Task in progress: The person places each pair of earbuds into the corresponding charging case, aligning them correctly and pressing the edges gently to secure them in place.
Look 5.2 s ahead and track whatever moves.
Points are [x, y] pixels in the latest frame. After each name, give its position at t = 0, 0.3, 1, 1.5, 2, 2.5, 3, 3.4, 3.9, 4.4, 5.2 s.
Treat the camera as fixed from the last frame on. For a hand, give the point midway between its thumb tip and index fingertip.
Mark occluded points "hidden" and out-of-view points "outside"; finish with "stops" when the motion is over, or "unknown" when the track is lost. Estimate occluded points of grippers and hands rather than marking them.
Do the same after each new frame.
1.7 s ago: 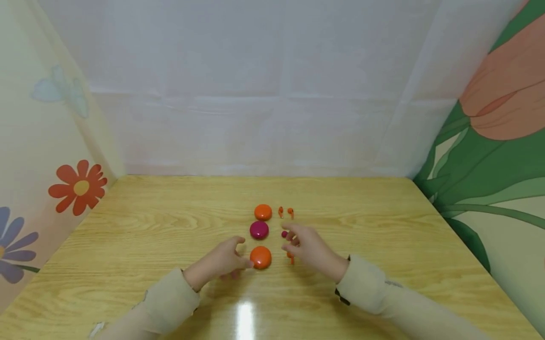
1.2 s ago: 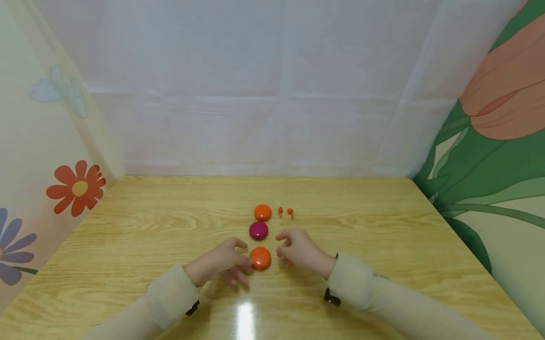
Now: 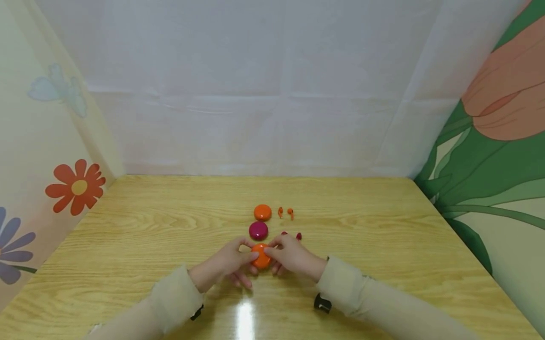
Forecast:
orange charging case: [261, 256] [264, 249] [268, 232] [270, 230] [272, 226] [272, 224] [273, 225] [275, 227] [269, 222] [265, 222] [264, 221]
left hand: [261, 254] [264, 249] [271, 239] [272, 233] [273, 231] [272, 230] [274, 230] [274, 232] [268, 229] stops
right hand: [267, 255] [272, 248] [277, 230] [279, 228] [282, 224] [283, 222] [284, 221] [283, 221] [299, 230] [307, 240] [308, 257]

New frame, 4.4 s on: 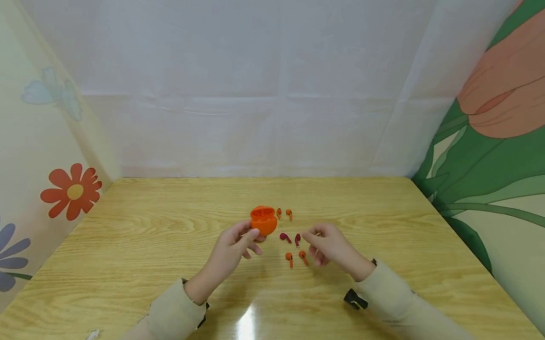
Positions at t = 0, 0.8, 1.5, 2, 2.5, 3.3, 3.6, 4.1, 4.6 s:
orange charging case: [264, 223] [263, 222] [265, 224] [265, 225] [268, 226] [271, 226] [272, 228] [274, 230] [275, 231]
orange earbud: [303, 256] [303, 256] [302, 254] [303, 248] [301, 237] [299, 228] [295, 225] [291, 220] [283, 220]
left hand: [264, 229] [264, 228] [265, 230] [266, 232] [268, 233] [271, 235] [272, 235] [276, 237] [279, 238]
right hand: [307, 240] [308, 258] [308, 266] [308, 261] [306, 247] [300, 238] [297, 235] [292, 231] [286, 226]

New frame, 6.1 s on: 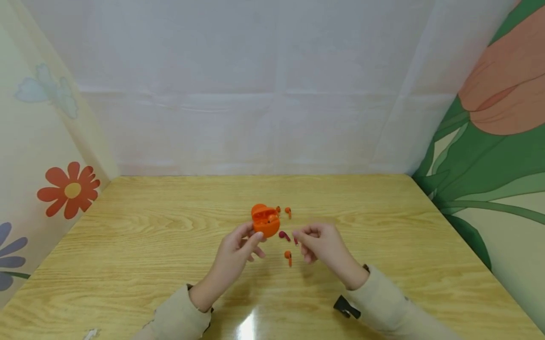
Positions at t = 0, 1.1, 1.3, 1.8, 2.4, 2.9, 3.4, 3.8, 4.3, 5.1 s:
orange earbud: [288, 256] [288, 256] [288, 256] [288, 256] [288, 255] [288, 254] [290, 247] [292, 237] [291, 220] [278, 215]
right hand: [297, 238] [294, 258] [293, 261] [292, 263] [292, 264] [294, 264] [295, 258] [296, 246] [293, 228] [280, 225]

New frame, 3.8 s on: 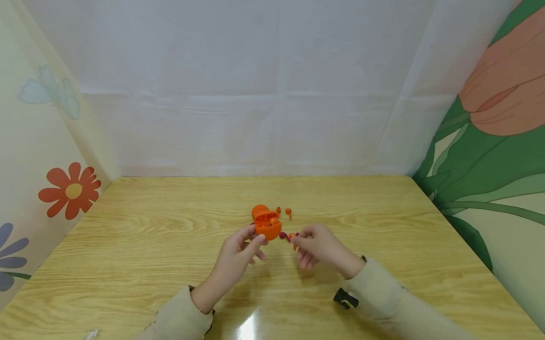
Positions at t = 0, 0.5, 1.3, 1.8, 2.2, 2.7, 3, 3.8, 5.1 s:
orange charging case: [268, 227] [268, 228] [270, 231] [271, 232] [270, 232] [272, 232] [274, 233] [275, 235] [289, 241]
orange earbud: [292, 238] [291, 222] [279, 217] [273, 220] [267, 229] [267, 229] [269, 230] hidden hidden
left hand: [269, 234] [270, 236] [272, 238] [274, 240] [273, 241] [274, 241] [275, 241] [276, 241] [286, 240]
right hand: [297, 247] [294, 229] [280, 226] [275, 230] [276, 234] [285, 222] [286, 224] [288, 227] [301, 237]

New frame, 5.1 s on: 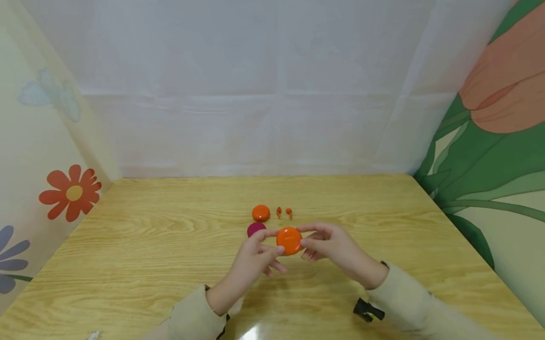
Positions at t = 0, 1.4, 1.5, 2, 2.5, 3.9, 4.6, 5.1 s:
orange charging case: [289, 241] [318, 250] [320, 251] [328, 253] [334, 257] [348, 263] [348, 264] [348, 268]
left hand: [286, 241] [316, 250] [318, 250] [327, 253] [334, 259] [347, 267] [344, 268] [332, 267]
right hand: [301, 237] [331, 248] [333, 249] [341, 251] [347, 256] [360, 264] [361, 264] [364, 257]

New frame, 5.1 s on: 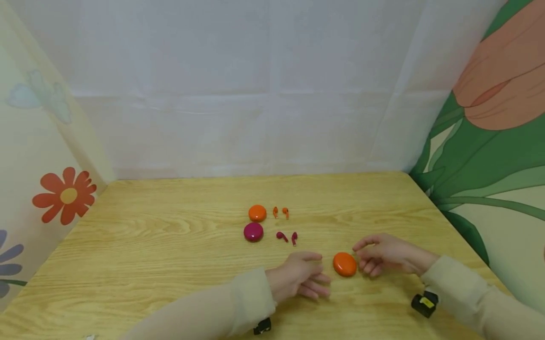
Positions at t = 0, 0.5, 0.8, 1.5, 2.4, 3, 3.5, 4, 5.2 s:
left hand: [328, 266] [301, 257] [284, 250] [258, 245] [246, 238] [244, 236] [244, 234] [248, 234] [256, 235]
right hand: [360, 256] [346, 247] [330, 243] [306, 243] [288, 240] [276, 237] [270, 238] [265, 236] [269, 233]

